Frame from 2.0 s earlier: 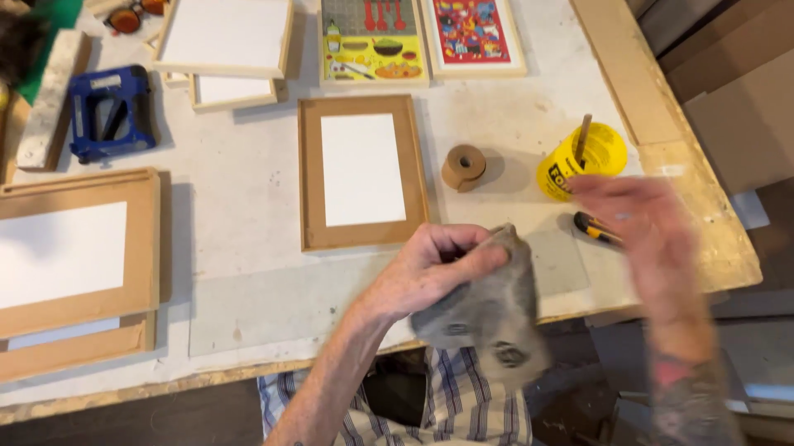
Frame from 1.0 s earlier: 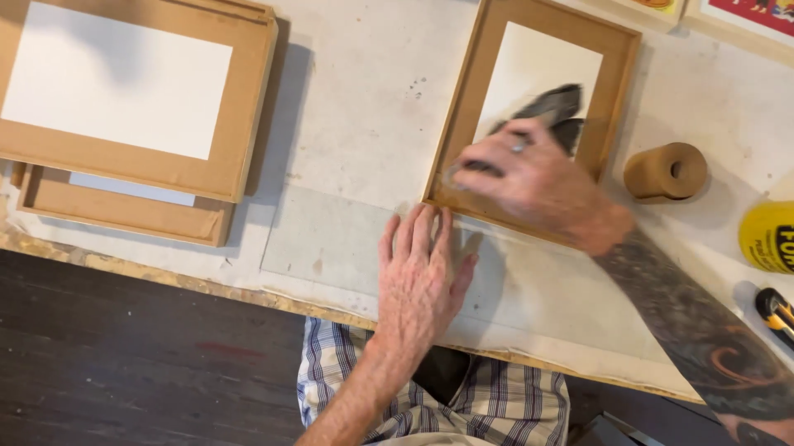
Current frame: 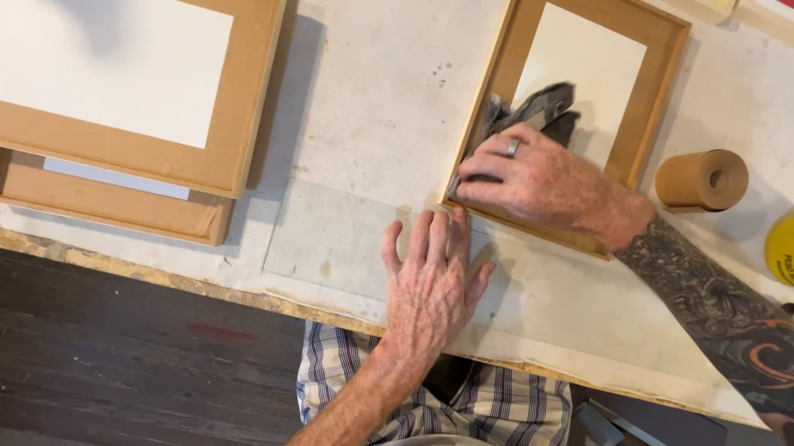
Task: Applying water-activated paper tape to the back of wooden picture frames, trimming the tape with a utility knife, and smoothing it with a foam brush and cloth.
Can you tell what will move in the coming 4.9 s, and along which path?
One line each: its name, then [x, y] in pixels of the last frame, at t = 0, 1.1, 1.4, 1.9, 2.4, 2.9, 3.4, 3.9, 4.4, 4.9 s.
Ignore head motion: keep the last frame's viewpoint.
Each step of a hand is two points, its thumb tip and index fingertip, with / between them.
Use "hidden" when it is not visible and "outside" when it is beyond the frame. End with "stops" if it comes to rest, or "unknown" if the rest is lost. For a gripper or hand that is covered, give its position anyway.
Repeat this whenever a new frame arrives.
grey cloth rag: [531, 121] [529, 131] [619, 172] [677, 150] [713, 160] [679, 200] [697, 178] [728, 171] [666, 204] [677, 246]
right hand: [476, 189]/[459, 188] [478, 202]/[470, 200] [592, 230]/[554, 236] [641, 218]/[606, 221] [658, 231]/[623, 223] [651, 260]/[610, 248] [645, 235]/[612, 227] [662, 224]/[623, 203] [634, 238]/[628, 218] [617, 276]/[608, 253]

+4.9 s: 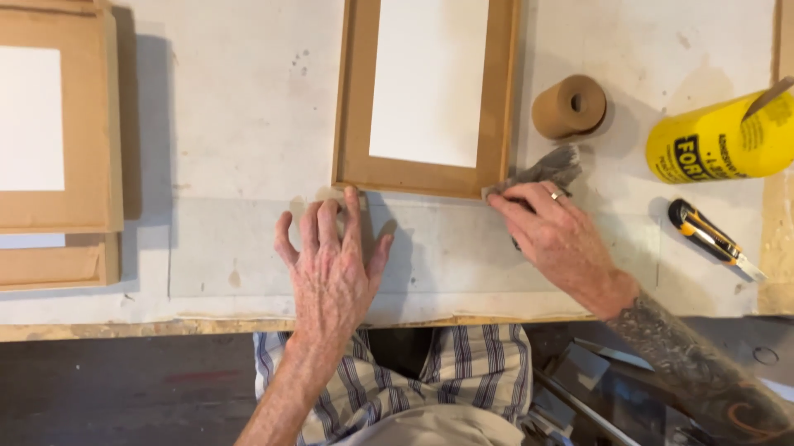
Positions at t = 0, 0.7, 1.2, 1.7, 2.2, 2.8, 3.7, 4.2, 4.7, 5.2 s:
grey cloth rag: [546, 173] [433, 166] [435, 128] [415, 96] [391, 105] [505, 107] [658, 85] stops
wooden frame with brown tape border and white back: [429, 68] [429, 68] [429, 68] [429, 68] [429, 68] [429, 68] [429, 68] [431, 88] [226, 13] outside
left hand: [386, 238]/[348, 193] [344, 227]/[324, 193] [343, 222]/[323, 192] [338, 224]/[321, 202] [333, 221]/[321, 199] [338, 222]/[317, 194] [409, 247]/[403, 212] [449, 207]/[431, 202] [297, 273]/[222, 228] outside
right hand: [509, 215]/[495, 196] [379, 206]/[360, 190] [374, 180]/[362, 176] [362, 148]/[337, 149] [372, 180]/[349, 184] [518, 191]/[491, 189] [590, 26]/[582, 9] outside outside outside

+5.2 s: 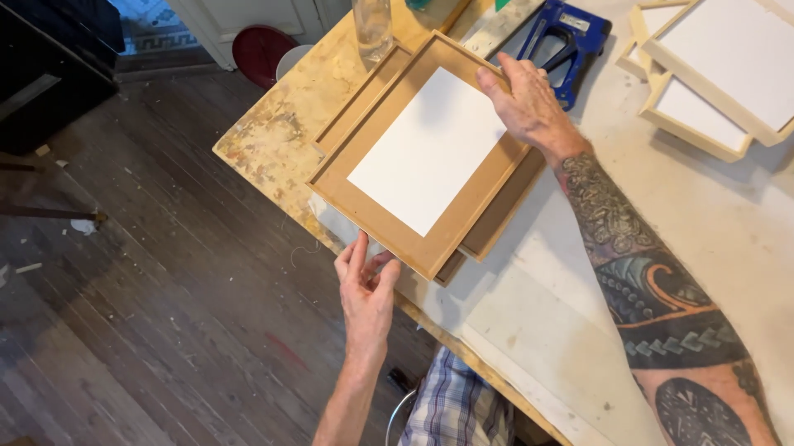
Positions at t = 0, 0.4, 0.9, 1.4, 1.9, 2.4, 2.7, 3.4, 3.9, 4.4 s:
wooden frame with brown tape border and white back: [431, 151] [421, 149] [412, 142] stops
wooden frame with yellow kitchen print and brown backing: outside outside outside outside outside outside outside [740, 422] [705, 306] [721, 313]
left hand: [393, 261]/[362, 232] [402, 276]/[367, 248] [675, 343]/[676, 318] [702, 332]/[691, 309] [742, 203]/[709, 175] outside outside [777, 243]/[739, 307] [745, 251]/[745, 243] [784, 317]/outside
right hand: [484, 74]/[504, 52] [516, 122]/[532, 89] outside outside outside outside outside outside [732, 397]/[730, 392] [750, 416]/[747, 401]

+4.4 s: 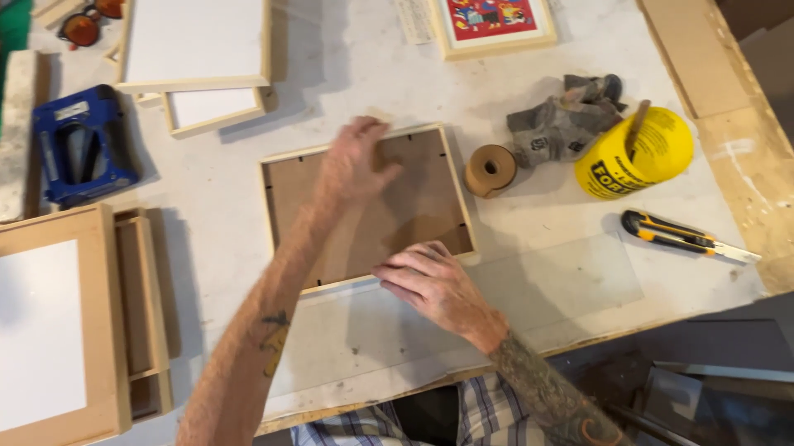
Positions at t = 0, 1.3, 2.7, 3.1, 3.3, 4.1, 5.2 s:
roll of brown paper tape: [490, 171] [390, 285] [354, 257] [353, 259] [366, 252] [521, 222] [490, 225]
left hand: [400, 170]/[393, 131] [361, 295]/[350, 267] [282, 289]/[287, 281] [283, 288]/[288, 282] [288, 288]/[291, 282] [287, 287]/[283, 286] [280, 291]/[283, 284]
right hand: [387, 284]/[377, 277] [378, 310]/[379, 264] [341, 292]/[336, 240] [342, 292]/[336, 241] [362, 286]/[358, 236] [521, 249]/[505, 211] [463, 232]/[463, 226]

